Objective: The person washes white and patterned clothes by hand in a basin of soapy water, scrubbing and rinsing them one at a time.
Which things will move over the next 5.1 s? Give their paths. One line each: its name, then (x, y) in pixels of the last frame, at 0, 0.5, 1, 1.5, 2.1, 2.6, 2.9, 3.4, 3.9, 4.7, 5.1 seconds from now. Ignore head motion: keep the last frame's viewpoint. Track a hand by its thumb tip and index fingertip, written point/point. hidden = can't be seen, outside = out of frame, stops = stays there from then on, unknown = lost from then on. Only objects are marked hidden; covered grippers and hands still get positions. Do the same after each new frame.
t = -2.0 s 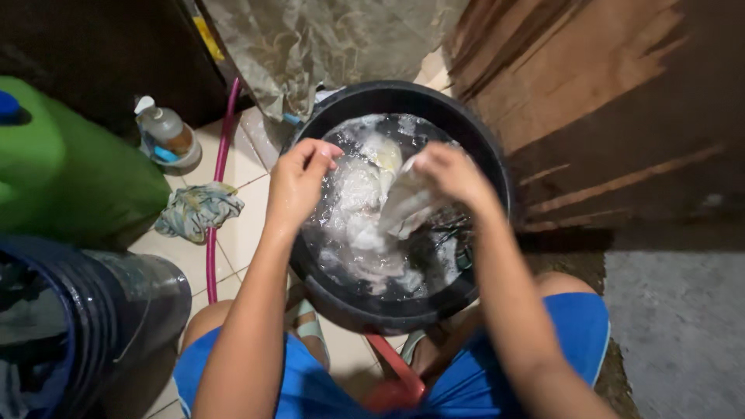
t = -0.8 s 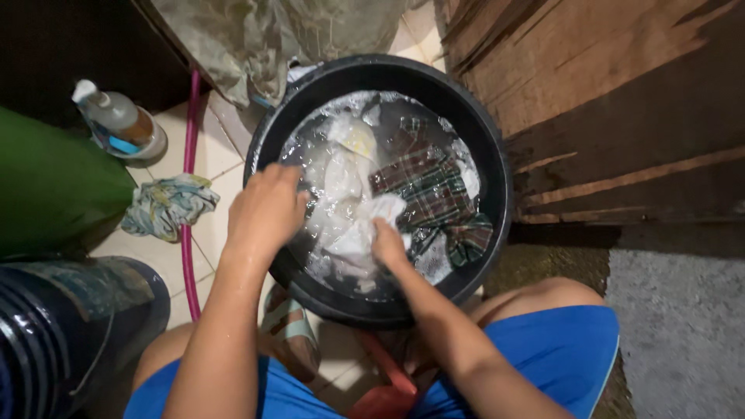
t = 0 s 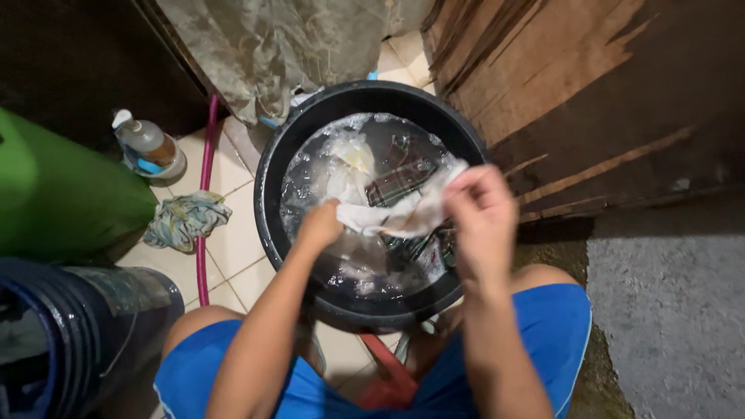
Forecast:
white sock with dark and orange stripes: (398, 215) (369, 234) (351, 227) (353, 222) (308, 212) (259, 98) (268, 107) stops
white sock with yellow patches: (352, 154) (352, 154) (352, 154) (352, 154) (352, 154) (350, 171) (349, 179) (348, 190) (345, 220) (365, 200) (342, 227)
left hand: (342, 223)/(344, 206) (361, 232)/(360, 210) (342, 207)/(359, 192) (375, 224)/(370, 205) (282, 181)/(290, 184) (261, 151)/(260, 146) (263, 154)/(256, 146) (302, 170)/(293, 157) (320, 208)/(327, 193) (354, 180)/(344, 153) (300, 228)/(304, 209)
right hand: (443, 200)/(452, 194) (380, 224)/(363, 230) (364, 243)/(336, 235) (328, 251)/(331, 234) (304, 227)/(317, 202) (281, 116)/(289, 89) (274, 142)/(286, 133) (353, 168)/(351, 159) (354, 238)/(358, 227) (355, 211)/(360, 201) (337, 263)/(343, 256)

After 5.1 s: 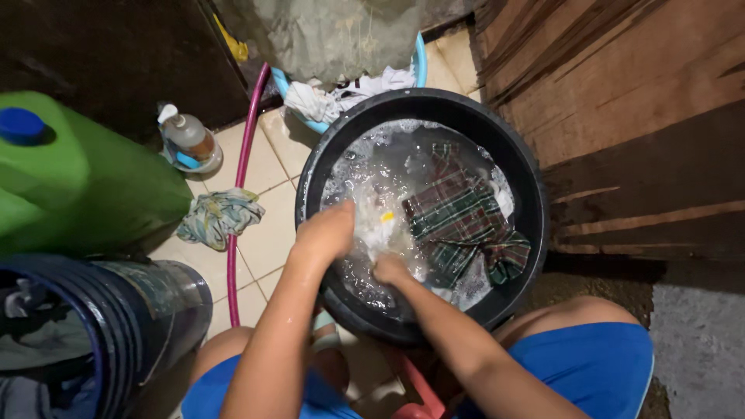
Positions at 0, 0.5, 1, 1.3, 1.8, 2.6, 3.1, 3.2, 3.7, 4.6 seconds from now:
white sock with yellow patches: (378, 230) (464, 185) (420, 254) (394, 236) (392, 222) (380, 216) (426, 78) (423, 51) (417, 49) (395, 59)
white garment with pink mark: (373, 205) (373, 205) (373, 205) (373, 205) (373, 205) (373, 205) (373, 205) (373, 205) (373, 205) (376, 230)
grey-green patterned curtain: (338, 37) (338, 37) (338, 37) (338, 37) (338, 37) (338, 37) (338, 37) (335, 15) (334, 33) (337, 51)
left hand: (341, 234)/(345, 214) (382, 226)/(383, 210) (414, 267)/(417, 245) (380, 202)/(394, 204) (415, 232)/(413, 207) (363, 194)/(356, 190) (310, 190)/(291, 189) (312, 190)/(293, 189) (312, 192)/(295, 193) (311, 199)/(291, 189)
right hand: (368, 264)/(375, 258) (483, 194)/(488, 172) (407, 236)/(396, 236) (414, 237)/(390, 224) (361, 266)/(364, 255) (371, 239)/(387, 214) (440, 85)/(444, 71) (435, 55)/(447, 47) (415, 46)/(422, 44) (388, 268)/(389, 271)

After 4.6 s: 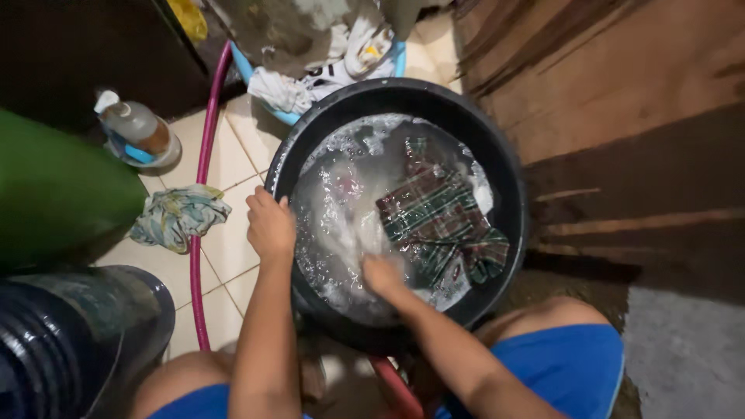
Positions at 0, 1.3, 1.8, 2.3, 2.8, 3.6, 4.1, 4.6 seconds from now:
white garment with pink mark: (355, 230) (384, 257) (386, 248) (398, 233) (370, 239) (350, 229) (435, 310) hidden
left hand: (282, 200)/(260, 190) (345, 244)/(327, 242) (325, 236)/(316, 211) (383, 245)/(383, 248) (308, 216)/(312, 208) (349, 255)/(340, 236) (362, 251)/(373, 168) unknown
right hand: (369, 266)/(370, 269) (406, 264)/(420, 248) (423, 229)/(429, 226) (398, 234)/(407, 220) (400, 250)/(415, 231) (388, 261)/(385, 248) (460, 285)/(470, 268) (601, 248)/(633, 162)

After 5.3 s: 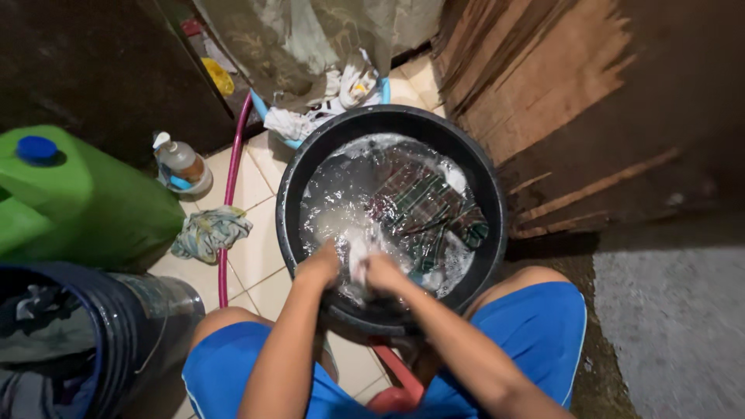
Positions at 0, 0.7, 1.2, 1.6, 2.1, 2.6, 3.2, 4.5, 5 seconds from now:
white garment with pink mark: (359, 250) (435, 195) (379, 238) (375, 230) (398, 221) (375, 215) (389, 278) (357, 119) (305, 18)
grey-green patterned curtain: (305, 47) (305, 47) (305, 47) (305, 47) (305, 47) (305, 47) (305, 47) (305, 47) outside
left hand: (328, 269)/(330, 239) (366, 217)/(370, 205) (366, 241)/(372, 220) (336, 225)/(354, 210) (411, 225)/(405, 208) (352, 190)/(366, 186) (404, 268)/(410, 264) (296, 196)/(279, 195) (297, 199)/(280, 197)
right hand: (369, 269)/(359, 266) (514, 156)/(517, 141) (395, 227)/(378, 230) (394, 217)/(377, 207) (404, 230)/(377, 230) (378, 202)/(369, 192) (358, 334)/(359, 328) (342, 102)/(331, 103) outside

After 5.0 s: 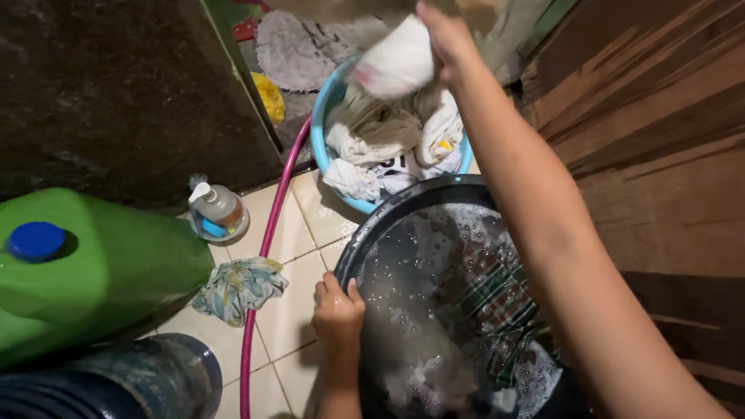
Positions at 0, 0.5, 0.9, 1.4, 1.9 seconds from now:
white garment with pink mark: (396, 61) (423, 90) (421, 124) stops
small pale pinkish garment: (425, 384) (425, 384) (425, 384) (429, 377) outside
grey-green patterned curtain: (501, 29) (411, 40) (438, 70) hidden hidden
left hand: (352, 281)/(331, 276) (351, 281)/(330, 279) (349, 281)/(326, 280) (348, 296)/(323, 278) (442, 385)/(440, 348)
right hand: (421, 14)/(408, 28) (455, 97)/(439, 91) (415, 262)/(412, 251) (405, 394)/(406, 376) (465, 346)/(455, 345)

